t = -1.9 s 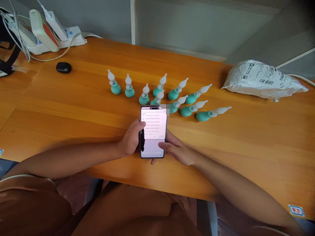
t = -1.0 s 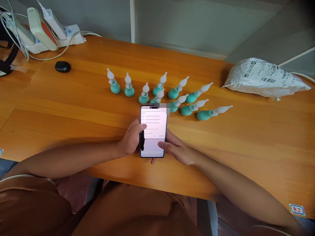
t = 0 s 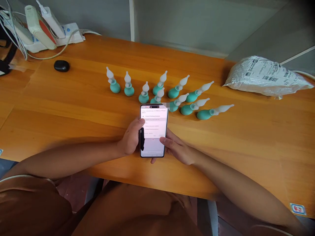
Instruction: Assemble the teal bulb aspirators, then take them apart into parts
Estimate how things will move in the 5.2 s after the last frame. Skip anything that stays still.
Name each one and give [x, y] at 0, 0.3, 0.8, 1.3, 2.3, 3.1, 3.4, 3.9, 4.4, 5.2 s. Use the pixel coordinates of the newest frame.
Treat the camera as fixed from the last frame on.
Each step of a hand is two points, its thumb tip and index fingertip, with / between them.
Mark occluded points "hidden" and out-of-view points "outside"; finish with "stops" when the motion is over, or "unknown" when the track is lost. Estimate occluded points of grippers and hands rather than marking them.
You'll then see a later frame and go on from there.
smartphone: [154, 131] [153, 131] [154, 131] [153, 131] [153, 131] [153, 131] [153, 131] [153, 131] [153, 131] [157, 150]
left hand: [147, 117]/[157, 121] [145, 117]/[158, 124] [146, 117]/[159, 124] [147, 117]/[153, 126] [148, 117]/[154, 126] [148, 118]/[154, 124] [148, 117]/[155, 124] [148, 118]/[154, 123] [153, 128]/[150, 124] [162, 135]/[160, 127]
right hand: [159, 137]/[146, 129] [161, 136]/[146, 128] [160, 137]/[148, 130] [159, 138]/[147, 130] [158, 139]/[147, 129] [158, 139]/[147, 129] [158, 139]/[147, 129] [157, 140]/[146, 129] [158, 140]/[147, 128] [175, 162]/[149, 142]

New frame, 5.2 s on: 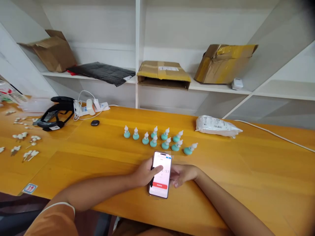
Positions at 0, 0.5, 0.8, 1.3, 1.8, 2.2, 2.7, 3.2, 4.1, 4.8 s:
smartphone: [160, 175] [160, 180] [163, 184] [103, 173] [95, 158] [90, 148] stops
teal aspirator bulb: [127, 134] [127, 134] [127, 134] [127, 134] [127, 134] [127, 134] [125, 134] [134, 150] [155, 160] [152, 160]
left hand: [163, 167]/[162, 162] [163, 167]/[162, 163] [165, 171]/[162, 162] [111, 158]/[109, 151] unknown
right hand: [176, 190]/[155, 176] [173, 193]/[156, 180] [173, 195]/[156, 179] [170, 192]/[149, 175] [170, 194]/[150, 177] [165, 188]/[150, 176] [160, 172]/[157, 167] [161, 169]/[159, 164] [168, 159]/[169, 159] [158, 165]/[160, 163]

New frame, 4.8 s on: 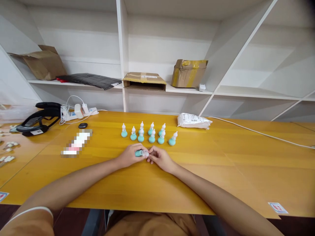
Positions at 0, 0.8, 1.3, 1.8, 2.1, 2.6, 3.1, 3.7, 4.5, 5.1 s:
right hand: [145, 157]/[148, 157] [148, 156]/[146, 155] [148, 157]/[147, 156] [147, 160]/[149, 159] [149, 158]/[149, 159] [149, 161]/[151, 161] [154, 167]/[153, 167] [148, 163]/[147, 156] [150, 154]/[147, 152] [150, 157]/[146, 155]

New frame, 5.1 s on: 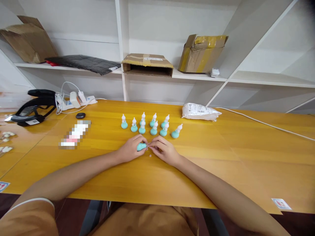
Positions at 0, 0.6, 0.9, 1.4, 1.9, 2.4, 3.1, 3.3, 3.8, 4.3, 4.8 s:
teal aspirator bulb: [142, 147] [141, 145] [140, 143] [140, 144] [143, 146] [144, 145] [144, 140] stops
clear aspirator collar: hidden hidden hidden [148, 142] [152, 146] [153, 147] [154, 142] stops
left hand: [146, 147]/[146, 145] [145, 146]/[145, 143] [144, 144]/[144, 141] [141, 146]/[143, 142] [147, 149]/[148, 145] [147, 145]/[148, 144] [145, 142]/[145, 138] [144, 142]/[145, 139] [141, 143]/[142, 139] [143, 150]/[147, 146] [144, 150]/[144, 151]
right hand: [151, 148]/[147, 146] [153, 147]/[150, 148] [150, 150]/[150, 152] [153, 145]/[150, 143] [152, 148]/[150, 147] [153, 146]/[150, 146] [152, 145]/[151, 143] [153, 145]/[151, 144] [154, 148]/[148, 142] [158, 147]/[151, 140] [153, 148]/[150, 143]

